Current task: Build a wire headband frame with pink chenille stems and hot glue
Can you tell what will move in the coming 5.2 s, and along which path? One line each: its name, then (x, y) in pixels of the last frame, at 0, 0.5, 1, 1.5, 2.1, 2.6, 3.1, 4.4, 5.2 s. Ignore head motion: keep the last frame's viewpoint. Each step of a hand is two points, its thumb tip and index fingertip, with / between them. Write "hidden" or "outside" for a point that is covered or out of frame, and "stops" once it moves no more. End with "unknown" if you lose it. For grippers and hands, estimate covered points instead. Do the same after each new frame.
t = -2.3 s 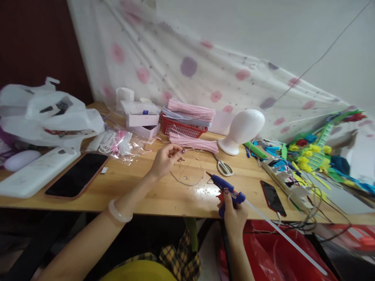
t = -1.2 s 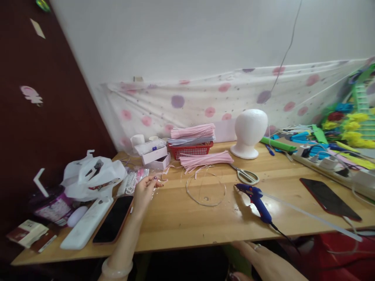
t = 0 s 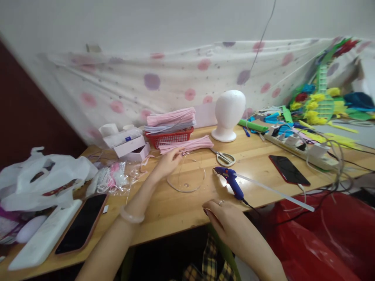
wire headband frame: (186, 175) (176, 196) (172, 207) (172, 206) (171, 206) (175, 204) (185, 207) (174, 191) (167, 192)
left hand: (181, 156)/(186, 150) (183, 176)/(183, 166) (164, 182)/(168, 186) (155, 187)/(159, 187) (166, 179)/(169, 181) (147, 182)/(153, 182) (183, 254)/(178, 215) (163, 190)/(162, 181) (166, 177)/(169, 170)
right hand: (209, 209)/(205, 219) (199, 186)/(196, 186) (190, 188)/(184, 178) (191, 188)/(184, 179) (190, 188)/(183, 179) (193, 179)/(187, 179) (207, 172)/(200, 179) (178, 192)/(179, 183) (174, 189)/(167, 181)

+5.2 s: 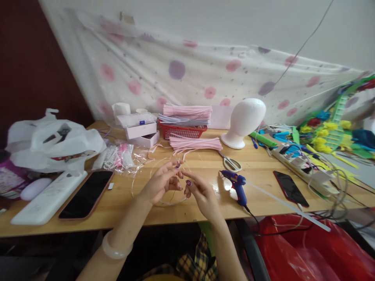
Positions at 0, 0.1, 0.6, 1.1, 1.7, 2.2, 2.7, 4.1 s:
wire headband frame: (176, 183) (175, 182) (172, 182) (181, 177) (181, 193) (177, 183) (178, 181) (172, 175)
left hand: (183, 169)/(184, 162) (183, 168)/(183, 163) (186, 167)/(181, 173) (190, 182)/(181, 182) (181, 173)/(178, 172) (171, 162)/(170, 159) (170, 163)/(167, 161) (148, 155)/(146, 152)
right hand: (187, 181)/(180, 173) (189, 182)/(182, 173) (190, 183)/(184, 180) (201, 162)/(193, 167) (203, 169)/(201, 178) (203, 168)/(200, 166) (198, 170)/(196, 169) (182, 190)/(179, 190)

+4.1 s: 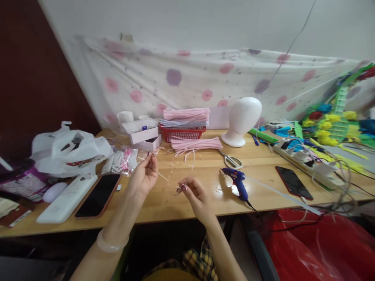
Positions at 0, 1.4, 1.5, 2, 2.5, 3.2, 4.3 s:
wire headband frame: (173, 173) (184, 182) (182, 179) (165, 168) (175, 174) (178, 173) (178, 173)
left hand: (151, 157)/(149, 153) (157, 218)/(154, 215) (163, 208)/(160, 203) (143, 150)/(141, 147) (150, 155)/(149, 152) (153, 157)/(154, 152) (177, 179)/(185, 179)
right hand: (183, 185)/(180, 186) (213, 181)/(210, 190) (214, 182)/(208, 188) (201, 183)/(198, 188) (177, 197)/(175, 188) (181, 195)/(183, 190) (193, 183)/(192, 174)

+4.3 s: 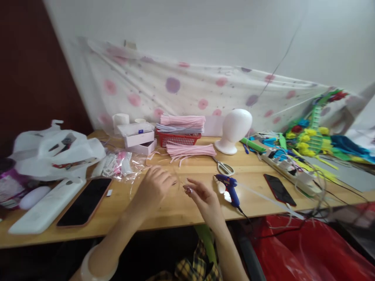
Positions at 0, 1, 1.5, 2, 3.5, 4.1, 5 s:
blue hot glue gun: (229, 186) (229, 186) (229, 186) (229, 186) (231, 183) (209, 195) (206, 197)
wire headband frame: (174, 177) (173, 159) (173, 161) (159, 169) (159, 178) (163, 179) (170, 180)
white-handled scissors: (223, 167) (223, 167) (220, 178) (212, 205) (200, 178) stops
left hand: (173, 183)/(180, 184) (158, 150)/(158, 152) (171, 164)/(174, 169) (159, 182)/(163, 182) (161, 191)/(167, 190) (167, 192)/(172, 191) (163, 185)/(168, 184)
right hand: (188, 188)/(187, 179) (223, 167)/(225, 168) unknown

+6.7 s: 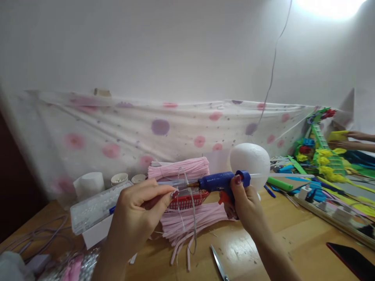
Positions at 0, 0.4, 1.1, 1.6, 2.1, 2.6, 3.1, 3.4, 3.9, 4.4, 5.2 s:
wire headband frame: (187, 207) (185, 207) (185, 207) (185, 207) (186, 208) (183, 208) (187, 208) (189, 216) (186, 208) (189, 208) (190, 206)
right hand: (234, 174)/(231, 202) (228, 173)/(226, 199) (229, 176)/(232, 202) (229, 175)/(232, 203) (226, 176)/(232, 205) (227, 176)/(231, 206) (230, 174)/(232, 202) (231, 173)/(231, 200) (230, 176)/(235, 206) (232, 172)/(232, 197) (229, 174)/(230, 201)

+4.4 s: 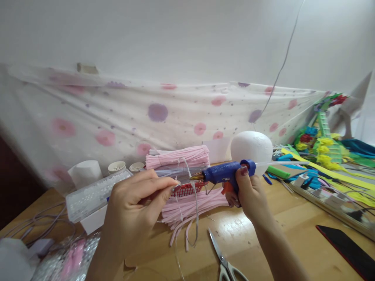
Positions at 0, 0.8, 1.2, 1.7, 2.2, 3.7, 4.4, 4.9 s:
blue hot glue gun: (228, 175) (227, 176) (226, 174) (225, 178) (226, 175) (227, 169) (269, 258) outside
wire headband frame: (189, 201) (190, 200) (192, 207) (190, 199) (192, 209) (186, 201) (184, 253) outside
left hand: (168, 183)/(180, 185) (167, 182)/(179, 183) (170, 184)/(182, 185) (168, 181)/(179, 181) (171, 182)/(182, 183) (166, 175)/(171, 173) (175, 197)/(182, 199) (184, 246)/(194, 248)
right hand: (239, 163)/(235, 188) (235, 165)/(232, 192) (234, 164)/(231, 192) (232, 167)/(230, 192) (233, 164)/(230, 191) (238, 160)/(236, 193) (261, 247)/(257, 244) unknown

